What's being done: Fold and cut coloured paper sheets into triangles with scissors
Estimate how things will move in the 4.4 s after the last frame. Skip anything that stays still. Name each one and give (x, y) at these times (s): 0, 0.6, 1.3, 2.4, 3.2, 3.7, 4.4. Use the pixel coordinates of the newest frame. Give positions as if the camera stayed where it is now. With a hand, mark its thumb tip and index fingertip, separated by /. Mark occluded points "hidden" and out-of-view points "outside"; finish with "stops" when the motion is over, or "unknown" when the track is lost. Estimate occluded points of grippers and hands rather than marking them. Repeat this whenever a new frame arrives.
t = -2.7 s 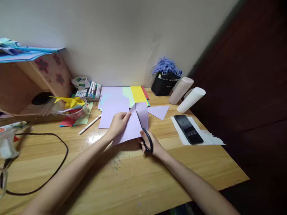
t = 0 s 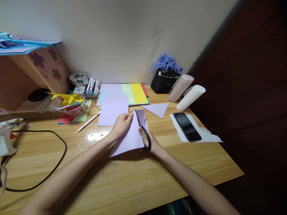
black scissors: (142, 131) (157, 120) (158, 128) stops
lilac paper sheet: (130, 135) (129, 132) (152, 110) (155, 108) (157, 108) stops
lilac paper sheet: (113, 109) (113, 109) (115, 108) (110, 95) (140, 129) (138, 132) (133, 138)
left hand: (134, 113)/(131, 123) (129, 112)/(128, 118) (117, 108)/(112, 107) (98, 98)/(100, 96) (132, 121)/(133, 123) (137, 123)/(137, 123) (135, 126)/(132, 128)
right hand: (139, 128)/(132, 134) (155, 121)/(160, 122) (158, 113)/(158, 114) (154, 117)/(152, 117) (145, 126)/(138, 116) (140, 127)/(137, 117) (147, 121)/(145, 119)

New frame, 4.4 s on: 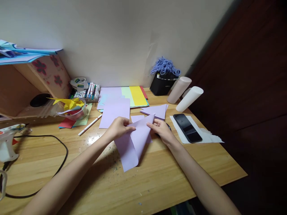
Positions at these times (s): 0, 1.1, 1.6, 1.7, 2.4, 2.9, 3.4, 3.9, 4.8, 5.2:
lilac paper sheet: (134, 140) (135, 142) (133, 142) (133, 142) (132, 144) (131, 142) (133, 146) (134, 133) (134, 127) (135, 127)
left hand: (136, 129)/(132, 130) (136, 132)/(136, 131) (134, 132)/(135, 131) (134, 132)/(134, 131) (134, 133)/(135, 132) (133, 131)/(134, 130) (152, 120)/(148, 120) (145, 102)/(141, 106) (136, 118)/(133, 120) (137, 118)/(131, 121)
right hand: (147, 124)/(145, 121) (156, 116)/(153, 113) (155, 116)/(153, 115) (154, 117)/(152, 115) (156, 115)/(153, 121) (147, 125)/(144, 125) (144, 127)/(142, 128) (142, 129)/(144, 133) (143, 133)/(141, 133) (145, 135)/(144, 136)

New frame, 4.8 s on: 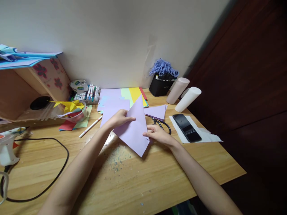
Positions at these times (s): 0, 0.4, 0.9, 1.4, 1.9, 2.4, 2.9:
lilac paper sheet: (134, 128) (135, 128) (136, 125) (136, 133) (135, 139) (128, 146) (125, 147)
left hand: (136, 119)/(133, 121) (137, 119)/(131, 122) (137, 116)/(132, 119) (140, 123)/(138, 122) (140, 129)/(135, 129) (135, 136)/(133, 134) (132, 138)/(132, 137)
right hand: (143, 134)/(142, 134) (145, 135)/(144, 137) (145, 139)/(145, 138) (144, 130)/(144, 132) (147, 125)/(148, 129) (149, 122)/(151, 129) (153, 118)/(151, 131)

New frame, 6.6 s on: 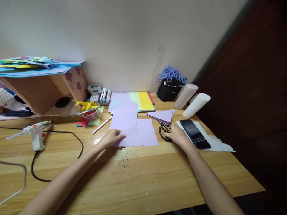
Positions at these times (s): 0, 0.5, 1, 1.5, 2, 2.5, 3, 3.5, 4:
black scissors: (163, 128) (166, 128) (153, 137) (157, 131) (169, 131) stops
lilac paper sheet: (130, 133) (130, 106) (139, 109) (132, 107) (140, 117) (143, 120) (144, 120) (146, 118) (146, 118)
left hand: (127, 135)/(122, 140) (119, 114)/(118, 120) (126, 116)/(122, 123) (125, 115)/(123, 120) (137, 130)/(135, 126) (138, 135)/(135, 131) (143, 136)/(143, 138) (138, 129)/(140, 136) (135, 128)/(133, 134)
right hand: (166, 133)/(169, 129) (169, 124)/(163, 134) (159, 135)/(146, 143) (154, 131)/(154, 136) (152, 128)/(151, 128) (150, 130)/(151, 133) (150, 130)/(151, 133) stops

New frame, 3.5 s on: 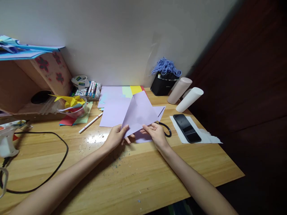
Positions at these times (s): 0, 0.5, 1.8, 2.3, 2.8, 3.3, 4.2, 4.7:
black scissors: (164, 127) (164, 127) (164, 127) (164, 127) (152, 128) (152, 122) (144, 132) (144, 132)
lilac paper sheet: (139, 114) (139, 114) (144, 132) (139, 117) (123, 104) (119, 99) (130, 106) (130, 106)
left hand: (131, 126)/(132, 133) (127, 125)/(125, 132) (131, 132)/(126, 140) (126, 124)/(121, 131) (115, 114)/(112, 122) (111, 111)/(108, 119) (119, 115)/(114, 123) (118, 115)/(113, 124)
right hand: (143, 126)/(144, 128) (143, 125)/(142, 128) (148, 115)/(148, 116) (167, 106)/(166, 109) (159, 129)/(158, 129) (149, 125)/(150, 128) (149, 129)/(137, 137) (148, 128)/(137, 137)

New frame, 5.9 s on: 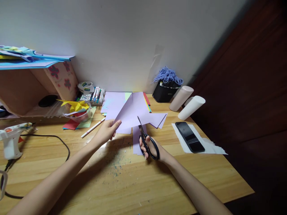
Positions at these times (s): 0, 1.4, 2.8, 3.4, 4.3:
lilac paper sheet: (133, 114) (134, 120) (129, 130) (129, 131) (129, 133)
left hand: (122, 121)/(115, 129) (126, 127)/(122, 135) (126, 126)/(122, 134) (128, 127)/(124, 136) (129, 128)/(128, 136)
right hand: (148, 136)/(140, 145) (142, 136)/(141, 143) (141, 138)/(138, 147) stops

